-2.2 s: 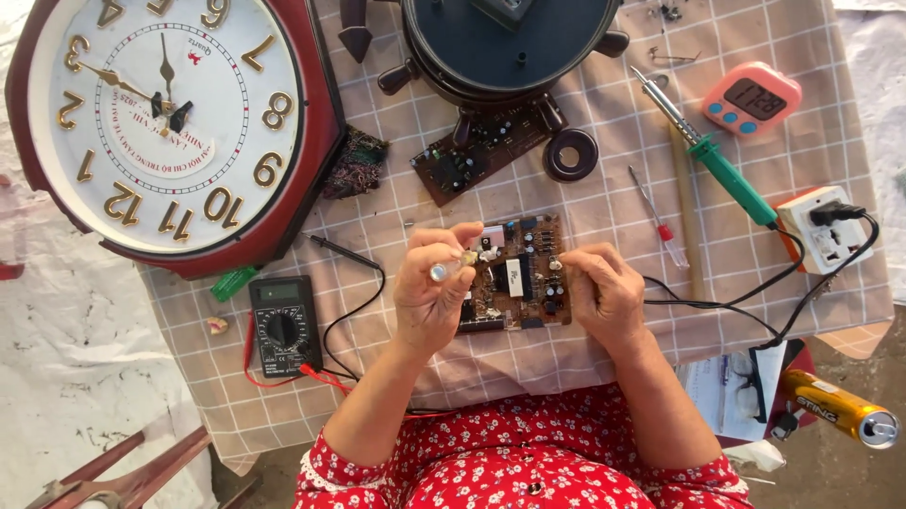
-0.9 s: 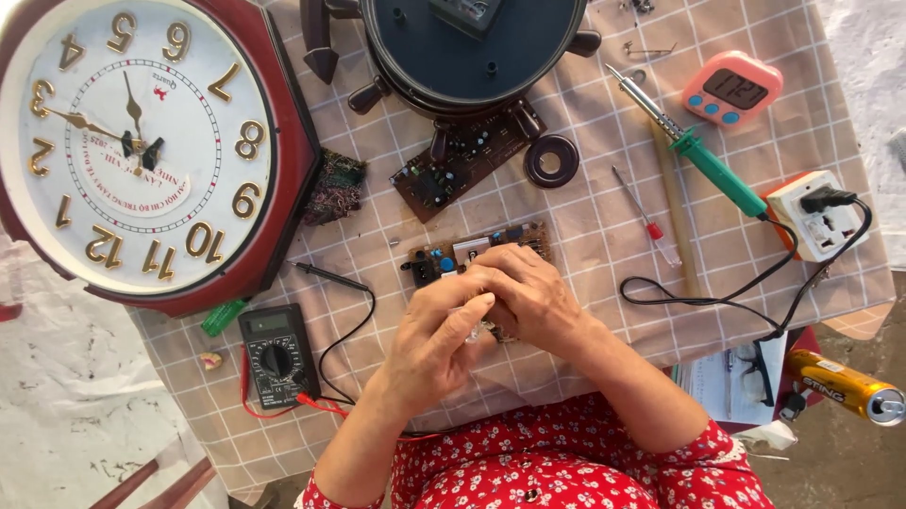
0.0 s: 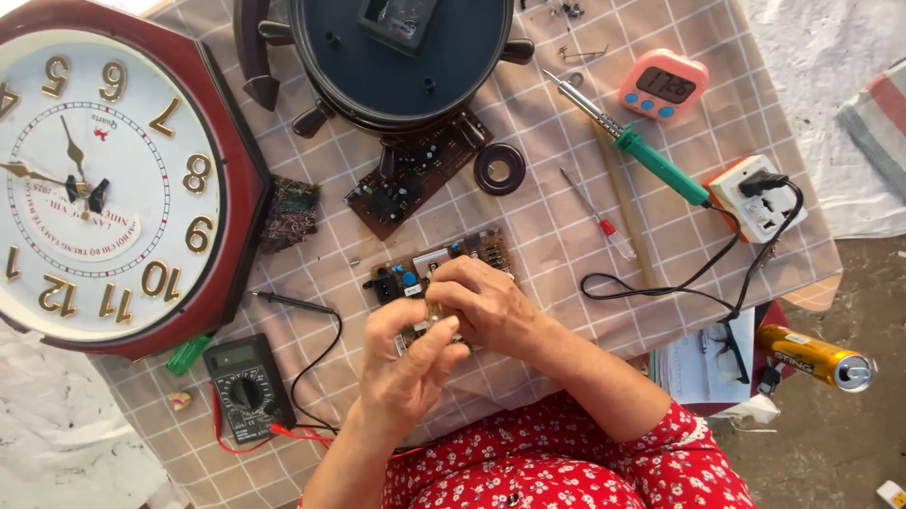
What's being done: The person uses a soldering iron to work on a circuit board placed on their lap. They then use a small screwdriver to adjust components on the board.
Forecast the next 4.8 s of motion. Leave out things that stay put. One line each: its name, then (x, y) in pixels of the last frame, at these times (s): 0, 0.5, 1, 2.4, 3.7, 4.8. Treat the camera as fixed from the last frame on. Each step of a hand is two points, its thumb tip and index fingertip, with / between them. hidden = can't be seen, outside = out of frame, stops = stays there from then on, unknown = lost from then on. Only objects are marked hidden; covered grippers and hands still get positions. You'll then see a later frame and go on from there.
small clear screwdriver with yellow collar: (436, 322) hidden hidden (491, 292) (518, 286) hidden
left hand: (452, 346)/(449, 321) (454, 337)/(447, 316) (452, 333)/(447, 315) (489, 314)/(487, 296) (542, 314)/(555, 283) (544, 320)/(565, 297)
right hand: (442, 299)/(429, 294) (438, 312)/(424, 294) (445, 319)/(420, 293) (540, 251)/(529, 248) (524, 286)/(506, 270) (520, 295)/(509, 279)

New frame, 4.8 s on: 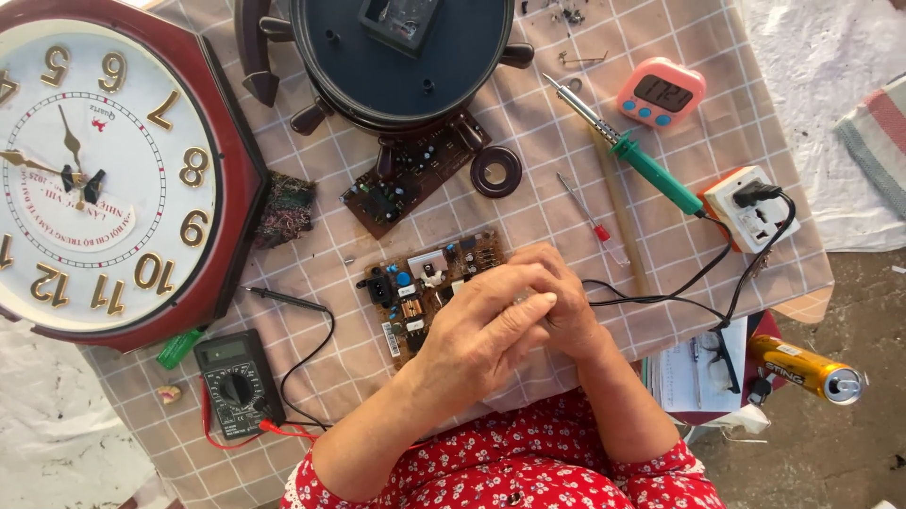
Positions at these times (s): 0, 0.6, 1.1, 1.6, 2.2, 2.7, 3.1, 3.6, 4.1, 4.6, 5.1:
small clear screwdriver with yellow collar: hidden hidden hidden hidden hidden hidden hidden (520, 299) (521, 294) (516, 300) (383, 327)
left hand: (536, 321)/(557, 298) (543, 326)/(557, 301) (544, 317)/(559, 296) (551, 310)/(559, 295) (534, 304)/(552, 285) (535, 306)/(544, 285) (514, 296)/(545, 279) (518, 292)/(538, 272) (514, 290)/(529, 270) (521, 304)/(526, 270) (375, 340)/(378, 311)
right hand: (513, 296)/(503, 280) (517, 305)/(500, 287) (512, 298)/(503, 279) (510, 299)/(501, 274) (515, 292)/(507, 269) (509, 298)/(508, 269) (507, 284)/(502, 269) (503, 302)/(504, 279) (505, 302)/(499, 275) (499, 308)/(510, 274) (545, 266)/(542, 268)

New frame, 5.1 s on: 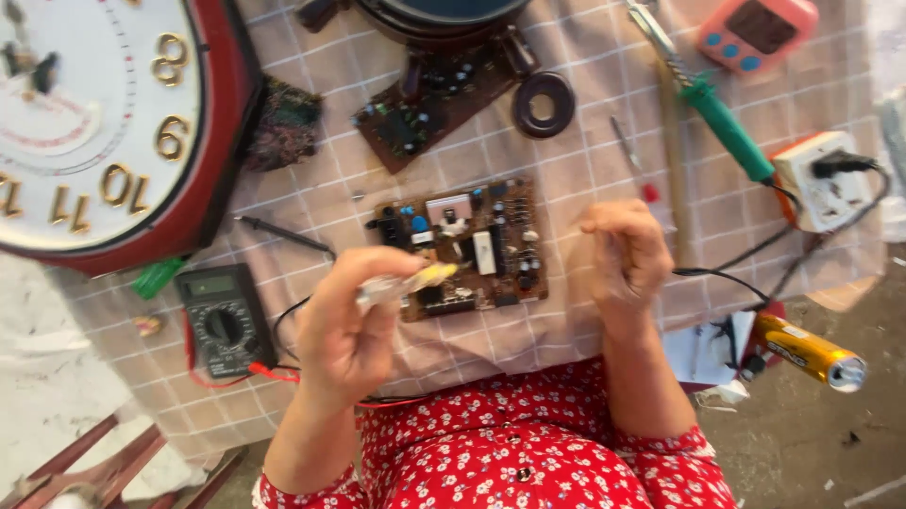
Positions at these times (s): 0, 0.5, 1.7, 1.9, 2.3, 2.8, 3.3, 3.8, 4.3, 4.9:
small clear screwdriver with yellow collar: (411, 283) (333, 287) (348, 240) (351, 237) (360, 241) (358, 244) (363, 232) (362, 235) (361, 236) (352, 311)
left hand: (400, 298)/(406, 263) (328, 310)/(321, 283) (348, 279)/(352, 260) (351, 276)/(357, 254) (378, 275)/(379, 252) (372, 275)/(365, 256) (374, 261)/(377, 241) (366, 269)/(375, 251) (362, 262)/(367, 243) (325, 346)/(322, 333)
right hand: (597, 227)/(592, 230) (582, 260)/(577, 268) (578, 258)/(570, 267) stops

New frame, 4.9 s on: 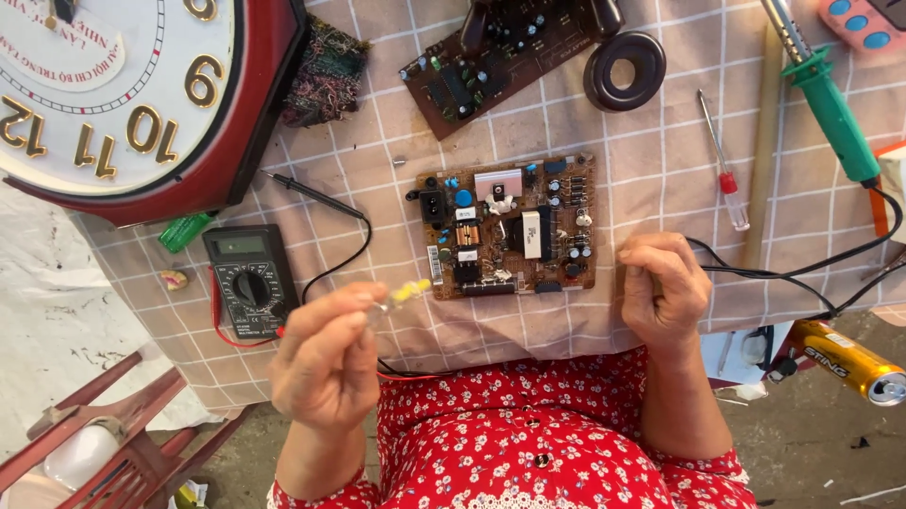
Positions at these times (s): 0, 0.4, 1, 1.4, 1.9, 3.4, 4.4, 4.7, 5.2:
small clear screwdriver with yellow collar: (396, 298) (462, 286) (411, 303) (411, 300) (425, 309) (452, 319) (459, 315) (415, 305) (407, 201)
left hand: (366, 335)/(364, 320) (446, 320)/(449, 312) (399, 332)/(399, 323) (407, 336)/(410, 326) (410, 347)/(414, 333) (460, 372)/(451, 346) (449, 351)/(452, 342) (384, 344)/(392, 326) (427, 209)/(434, 160)

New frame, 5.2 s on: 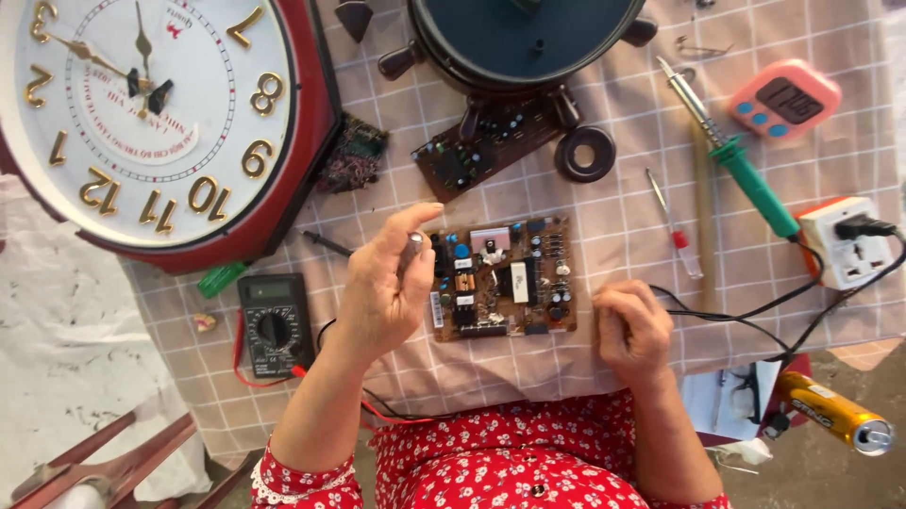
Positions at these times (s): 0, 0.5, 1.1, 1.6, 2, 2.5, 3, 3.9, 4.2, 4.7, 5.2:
small clear screwdriver with yellow collar: (416, 243) hidden hidden (394, 249) (396, 248) (381, 248) (386, 249) (391, 254) (395, 261) (405, 254) hidden
left hand: (431, 250)/(437, 213) (406, 230)/(406, 224) (412, 256)/(416, 252) (416, 250)/(419, 250) (419, 250)/(422, 247) (384, 255)/(380, 211) (385, 256)/(383, 228) (392, 264)/(393, 239) (407, 267)/(406, 246) (407, 269)/(410, 250) (419, 275)/(412, 249)

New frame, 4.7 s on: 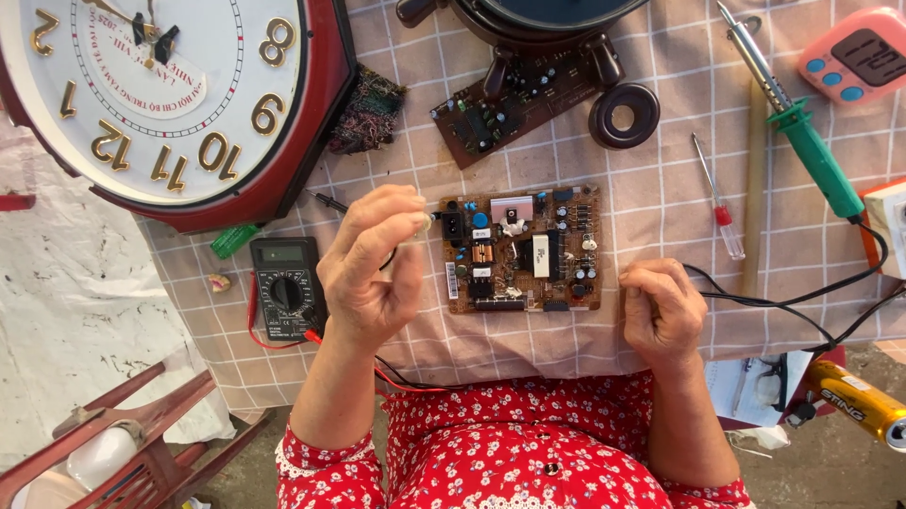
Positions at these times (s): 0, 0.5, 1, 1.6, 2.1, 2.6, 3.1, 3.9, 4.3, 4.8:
small clear screwdriver with yellow collar: (422, 225) hidden hidden (415, 223) (426, 216) (417, 229) (415, 235) (403, 234) (397, 233) (387, 235)
left hand: (423, 241)/(428, 220) (436, 249)/(429, 219) (435, 240)/(429, 223) (421, 240)/(423, 211) (426, 236)/(425, 209) (439, 234)/(425, 212) (436, 238)/(426, 219) (401, 238)/(411, 233) (381, 246)/(398, 228) (400, 244)/(399, 223)
right hand: (633, 276)/(624, 286) (632, 276)/(624, 285) (633, 276)/(624, 286) (633, 277)/(623, 285) (634, 280)/(623, 290) (601, 292)/(594, 293) (599, 292)/(594, 289) (601, 294)/(597, 288) (600, 280)/(603, 260) (591, 281)/(594, 257)

